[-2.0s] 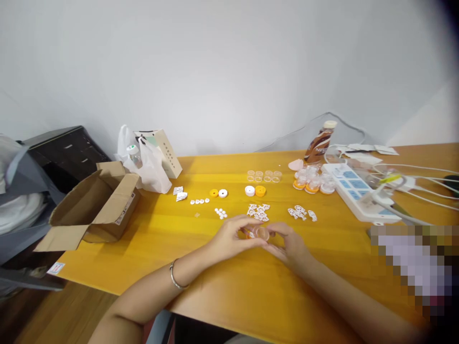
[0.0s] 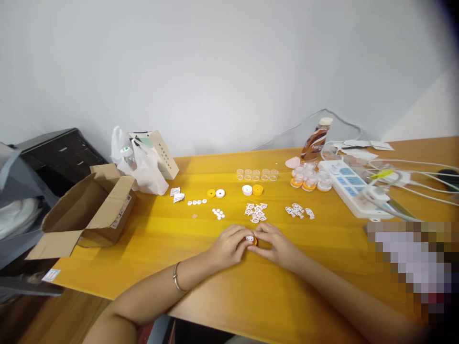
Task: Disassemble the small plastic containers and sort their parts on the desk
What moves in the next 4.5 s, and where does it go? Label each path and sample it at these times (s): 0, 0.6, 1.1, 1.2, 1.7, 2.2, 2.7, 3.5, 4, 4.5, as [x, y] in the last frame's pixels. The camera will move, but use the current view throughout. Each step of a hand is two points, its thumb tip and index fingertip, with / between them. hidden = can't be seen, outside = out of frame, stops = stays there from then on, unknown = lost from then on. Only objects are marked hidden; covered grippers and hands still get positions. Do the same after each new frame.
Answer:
orange round plastic dish: [252, 242] [250, 249] [250, 253] stops
white perforated plastic piece: hidden hidden hidden hidden hidden hidden [249, 228] [249, 225] [251, 225] [255, 211]
white curved plastic insert: [250, 239] [242, 224] [246, 227] [247, 227] [246, 224] [247, 228] [247, 228] [243, 222] [229, 209] [238, 216]
left hand: [250, 243]/[256, 238] [248, 227]/[240, 225] [253, 234]/[249, 226] [254, 234]/[250, 225] [249, 230]/[249, 219] [246, 232]/[250, 225] [247, 232]/[250, 225] [245, 227]/[245, 220] [233, 214]/[233, 209] [241, 219]/[242, 213]
right hand: [250, 247]/[248, 243] [251, 253]/[245, 239] [252, 233]/[251, 239] [253, 231]/[252, 237] [254, 223]/[250, 225] [246, 225]/[243, 227] [251, 224]/[245, 225] [249, 231]/[246, 224] [254, 230]/[250, 230] [258, 212]/[252, 212]

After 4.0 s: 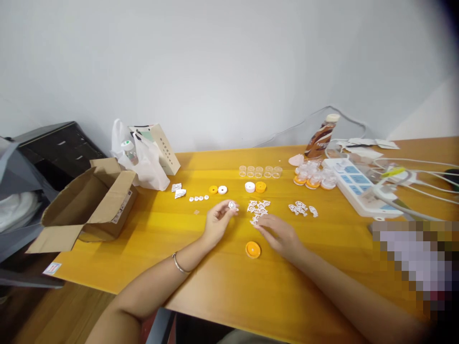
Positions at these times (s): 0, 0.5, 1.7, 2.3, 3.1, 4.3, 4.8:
white perforated plastic piece: [255, 222] [258, 208] hidden hidden hidden hidden hidden
white perforated plastic piece: hidden hidden hidden [255, 227] [255, 220] [255, 223] [271, 209]
white curved plastic insert: [232, 205] [241, 213] [251, 225] [254, 228] [252, 222] [251, 227] [239, 216]
left hand: [237, 210]/[236, 206] [244, 216]/[245, 210] [251, 224]/[248, 223] [252, 225]/[248, 227] [251, 228]/[250, 214] [248, 232]/[253, 222] [241, 221]/[242, 213]
right hand: [257, 227]/[253, 227] [261, 209]/[255, 209] [250, 231]/[252, 228] [255, 221]/[258, 229] [252, 224]/[253, 219] [255, 222]/[256, 224] [270, 208]/[274, 209]

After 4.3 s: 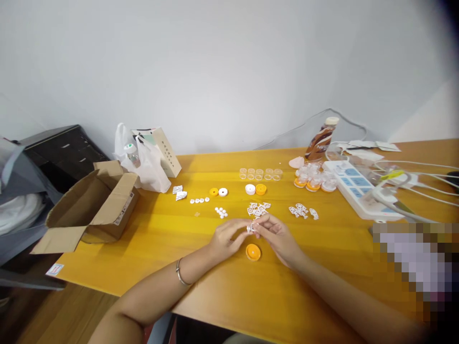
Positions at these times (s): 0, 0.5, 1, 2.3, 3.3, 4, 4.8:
orange round plastic dish: [253, 252] [253, 252] [253, 252] [253, 252] [253, 248] [242, 211] [244, 189]
white perforated plastic piece: [255, 226] [271, 211] [261, 208] hidden hidden hidden hidden
white curved plastic insert: [250, 229] [239, 218] [244, 220] [310, 206] [304, 205] [304, 205] hidden
left hand: [248, 234]/[253, 225] [241, 223]/[242, 215] [246, 225]/[246, 217] [250, 230]/[255, 227] [256, 261]/[258, 242] [243, 216]/[242, 205] [245, 193]/[247, 184]
right hand: [254, 224]/[256, 226] [270, 210]/[274, 212] [260, 208]/[262, 210] [310, 205]/[312, 206] [251, 257]/[257, 246] [258, 253]/[256, 246] [258, 251]/[253, 245]

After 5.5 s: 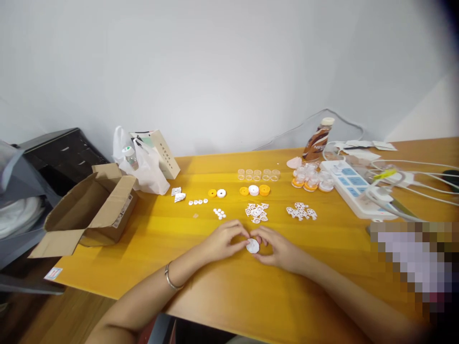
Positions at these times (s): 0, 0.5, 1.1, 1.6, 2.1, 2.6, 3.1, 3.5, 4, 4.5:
tiny white plastic gear: hidden [249, 243] hidden hidden [213, 210] stops
left hand: [249, 243]/[251, 242] [253, 247]/[249, 243] [248, 244]/[248, 245] [247, 246]/[244, 248] [209, 208]/[208, 212] [213, 210]/[210, 214] [248, 247]/[249, 244] [250, 247]/[250, 241] [254, 246]/[252, 244] [251, 244]/[251, 244]

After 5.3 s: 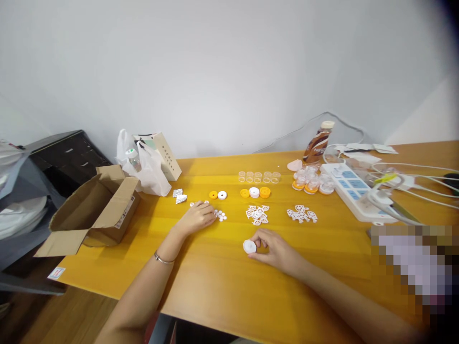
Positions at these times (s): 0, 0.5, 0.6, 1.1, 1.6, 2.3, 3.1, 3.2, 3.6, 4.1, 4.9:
left hand: [215, 217]/[214, 219] [222, 222]/[222, 222] [232, 234]/[233, 230] [246, 246]/[246, 244] [243, 245]/[245, 246] [244, 245]/[246, 245] [244, 248]/[246, 246] [245, 249]/[248, 246] [247, 239]/[246, 240] [206, 216]/[207, 217] [198, 216]/[198, 218]

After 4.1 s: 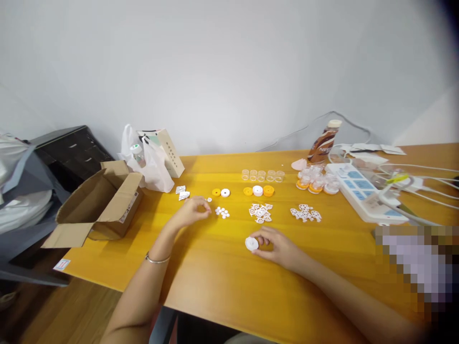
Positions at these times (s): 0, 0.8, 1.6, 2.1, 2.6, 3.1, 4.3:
large white plastic disc: [252, 244] [252, 243] [253, 244] [214, 189] stops
small white plastic disc: hidden hidden hidden [253, 246] [253, 246] hidden [197, 204]
small clear container with white base: [331, 185] [331, 185] [331, 185] [331, 185] [331, 185] [331, 185] [265, 231]
left hand: [210, 213]/[210, 214] [201, 212]/[201, 214] [252, 251]/[254, 240] [214, 191]/[212, 189] [218, 190]/[216, 187] [257, 252]/[263, 242] [195, 205]/[198, 201]
right hand: [254, 250]/[252, 244] [255, 249]/[253, 243] [257, 253]/[252, 238] [257, 256]/[253, 235] [262, 238]/[260, 229] [328, 188]/[336, 177] [267, 235]/[260, 224]

